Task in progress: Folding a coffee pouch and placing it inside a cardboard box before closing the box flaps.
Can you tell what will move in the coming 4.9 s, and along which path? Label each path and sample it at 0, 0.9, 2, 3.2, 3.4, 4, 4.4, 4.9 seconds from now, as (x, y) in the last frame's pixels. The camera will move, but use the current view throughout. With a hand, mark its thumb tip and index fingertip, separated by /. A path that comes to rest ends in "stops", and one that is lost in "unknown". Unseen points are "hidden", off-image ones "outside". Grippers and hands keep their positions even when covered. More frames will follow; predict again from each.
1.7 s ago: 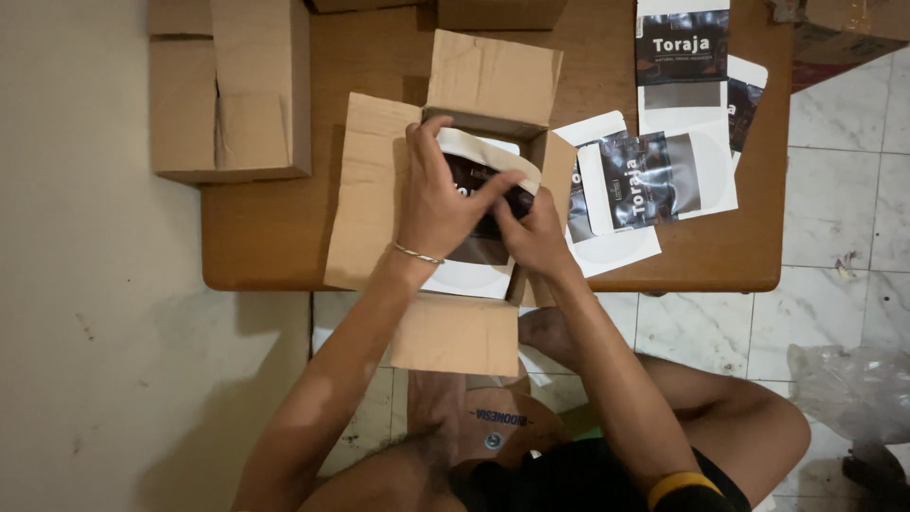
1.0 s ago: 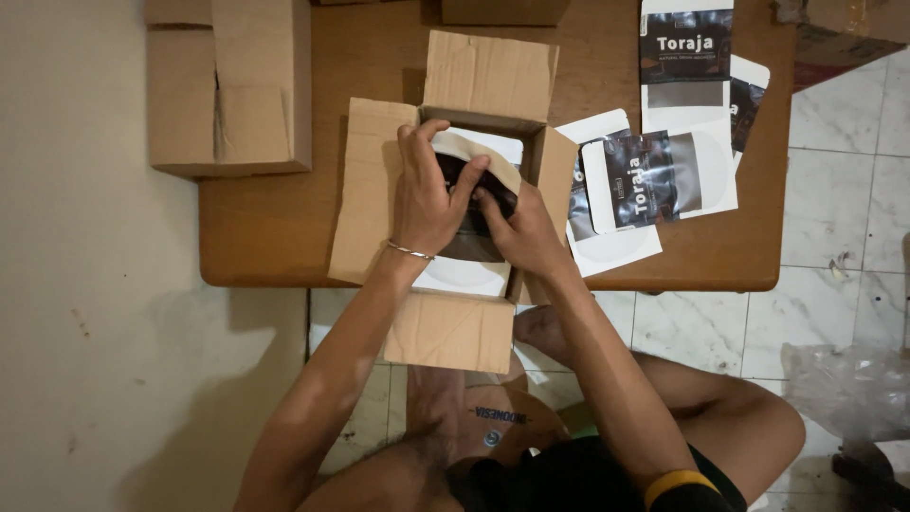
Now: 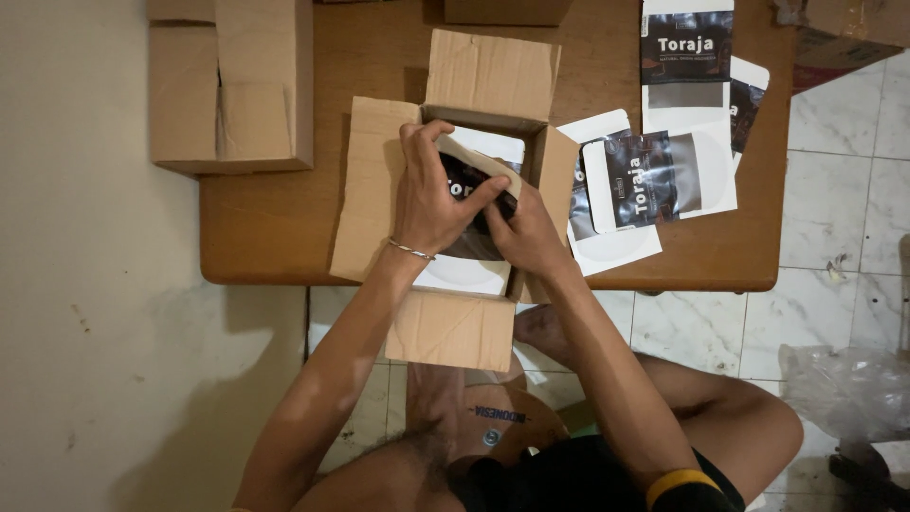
black and white Toraja coffee pouch: (473, 192) (474, 193) (480, 193) (503, 220) (511, 221) (511, 216) (523, 225) (568, 222)
left hand: (507, 182)/(453, 126) (464, 150)/(455, 126) (457, 149)/(464, 123) (486, 143)/(473, 127) (475, 139)/(475, 120) (517, 158)/(476, 128) (483, 171)/(485, 139) (516, 165)/(538, 146)
right hand: (484, 196)/(471, 183) (483, 193)/(472, 182) (490, 191)/(479, 182) (523, 202)/(525, 189) (527, 197)/(533, 191) (530, 197)/(531, 192) (541, 210)/(545, 199) (588, 205)/(590, 178)

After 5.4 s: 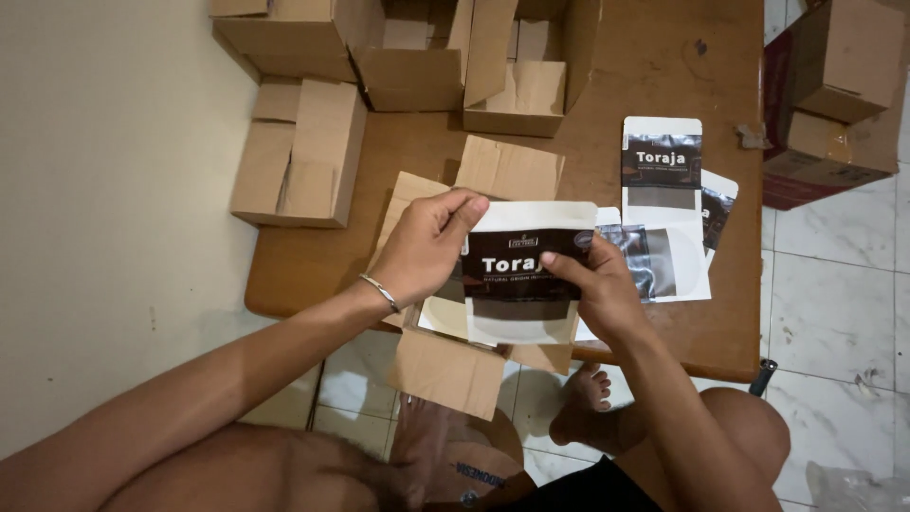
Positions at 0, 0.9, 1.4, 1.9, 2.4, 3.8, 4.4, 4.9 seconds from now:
black and white Toraja coffee pouch: (526, 272) (525, 266) (526, 264) (521, 265) (516, 268) (498, 273) (495, 274) (518, 239)
left hand: (475, 204)/(497, 221) (494, 220)/(501, 209) (481, 215)/(499, 203) (489, 226)/(496, 213) (494, 238)/(498, 231) (498, 242)/(481, 245) (497, 247)/(477, 238) (481, 204)/(478, 190)
right hand: (545, 264)/(546, 243) (547, 260)/(547, 240) (546, 257)/(548, 238) (543, 260)/(541, 241) (539, 268)/(534, 246) (512, 278)/(507, 269) (513, 270)/(505, 267) (556, 235)/(555, 209)

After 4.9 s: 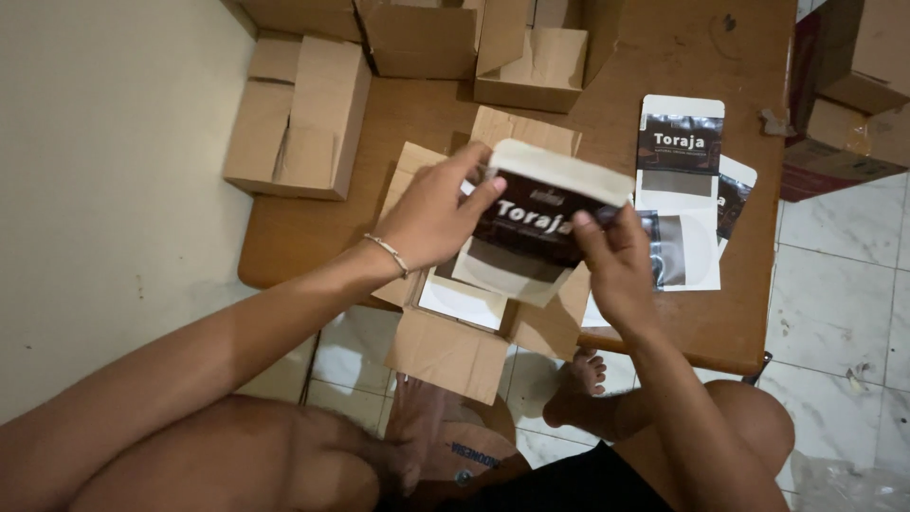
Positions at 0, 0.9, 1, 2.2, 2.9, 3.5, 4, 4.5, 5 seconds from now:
black and white Toraja coffee pouch: (539, 223) (550, 241) (550, 243) (547, 246) (546, 239) (551, 238) stops
left hand: (504, 184)/(500, 170) (510, 191)/(492, 240) (522, 207)/(496, 244) (521, 211)/(499, 249) (537, 203)/(537, 211) (548, 206)/(546, 213) (559, 223)/(547, 218) (546, 208)/(547, 212) (525, 195)/(539, 220)
right hand: (579, 221)/(580, 195) (606, 202)/(587, 223) (604, 199)/(588, 223) (605, 210)/(581, 216) (596, 227)/(574, 222) (609, 226)/(576, 222) (577, 224)/(573, 222) (579, 222)/(576, 222) (619, 226)/(594, 225)

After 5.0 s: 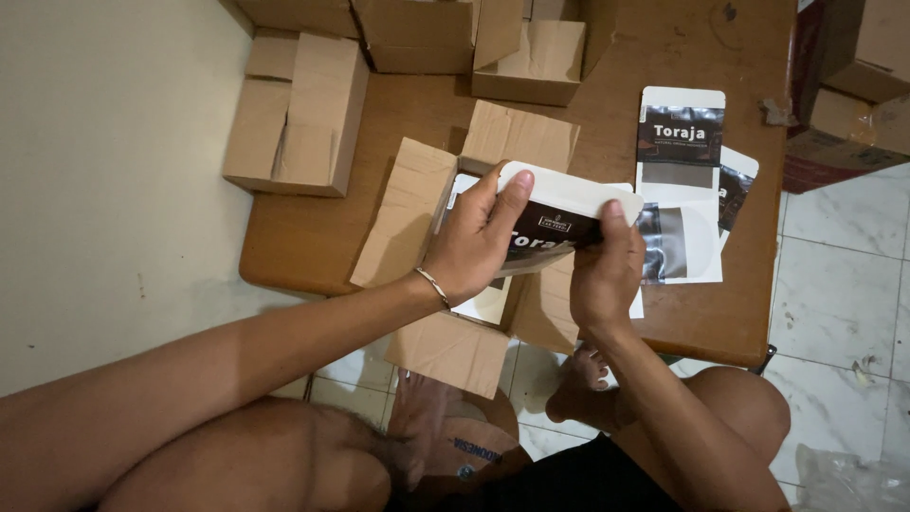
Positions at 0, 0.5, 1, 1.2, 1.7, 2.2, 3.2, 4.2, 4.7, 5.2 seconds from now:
black and white Toraja coffee pouch: (556, 223) (551, 225) (544, 225) (544, 216) (511, 204) (505, 211) (492, 241) stops
left hand: (523, 181)/(538, 206) (515, 182)/(538, 195) (511, 189)/(529, 181) (493, 170)/(515, 187) (470, 144)/(483, 178) (453, 165)/(469, 180) (486, 261)/(481, 175) (487, 257)/(475, 187) (489, 256)/(473, 204) (488, 259)/(473, 206)
right hand: (620, 213)/(594, 212) (634, 206)/(593, 196) (603, 205)/(585, 207) (614, 202)/(593, 189) (580, 199)/(574, 185) (562, 212)/(561, 192) (545, 233)/(540, 195) (537, 248)/(546, 226) (530, 251)/(540, 237) (526, 253)/(537, 237)

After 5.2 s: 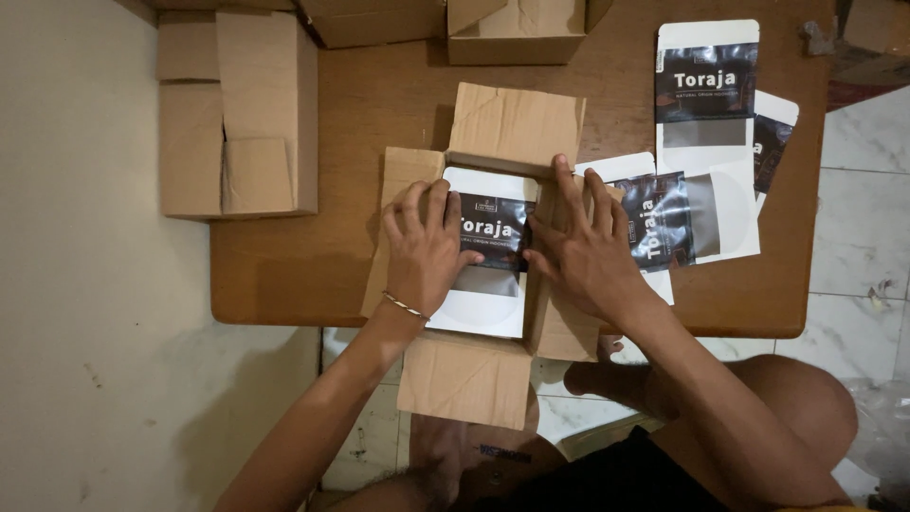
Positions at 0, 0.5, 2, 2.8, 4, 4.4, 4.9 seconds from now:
left hand: (479, 255)/(453, 196) (486, 252)/(446, 209) (476, 260)/(446, 219) (477, 259)/(445, 214) stops

